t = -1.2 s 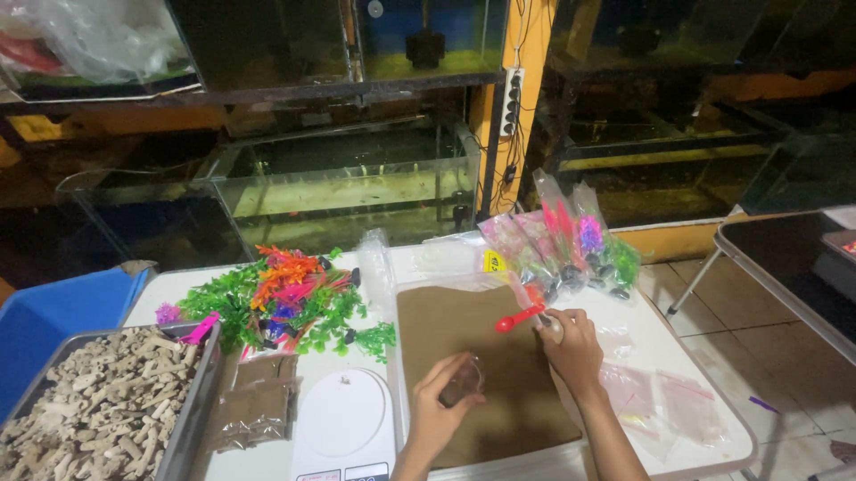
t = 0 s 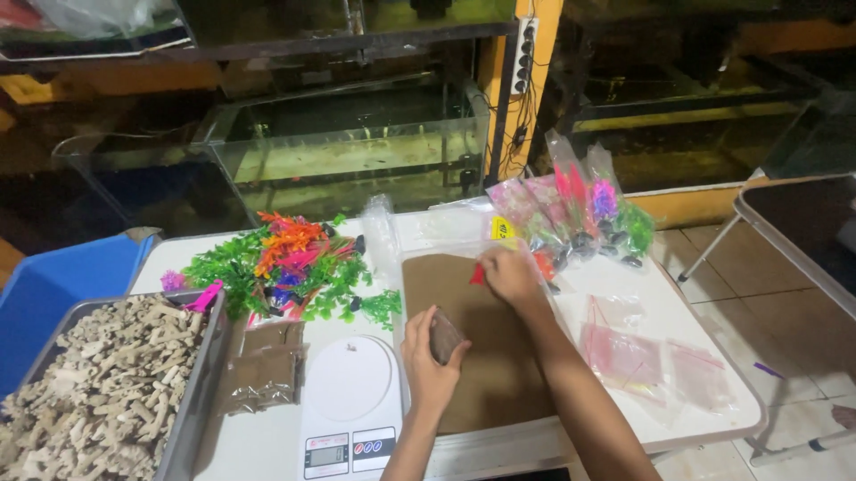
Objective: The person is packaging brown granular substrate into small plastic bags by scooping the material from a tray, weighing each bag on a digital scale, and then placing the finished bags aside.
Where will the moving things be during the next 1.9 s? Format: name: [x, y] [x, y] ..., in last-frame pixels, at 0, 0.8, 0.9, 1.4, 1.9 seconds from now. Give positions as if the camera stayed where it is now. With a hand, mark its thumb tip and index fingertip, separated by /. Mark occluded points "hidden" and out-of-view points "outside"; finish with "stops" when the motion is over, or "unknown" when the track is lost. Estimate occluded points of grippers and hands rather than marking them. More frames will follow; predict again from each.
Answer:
small clear plastic bag of brown substrate: [445, 338] [439, 303] [439, 284] [443, 286] [458, 277]
red plastic spoon: [479, 274] [485, 256] [488, 253] [483, 250] [498, 247]
left hand: [467, 341]/[435, 307] [463, 314]/[429, 278] [462, 293]/[430, 261] [461, 290]/[436, 263] [479, 285]/[447, 255]
right hand: [488, 259]/[481, 265] [496, 245]/[490, 255] [503, 242]/[496, 254] [502, 234]/[490, 240] [520, 224]/[509, 232]

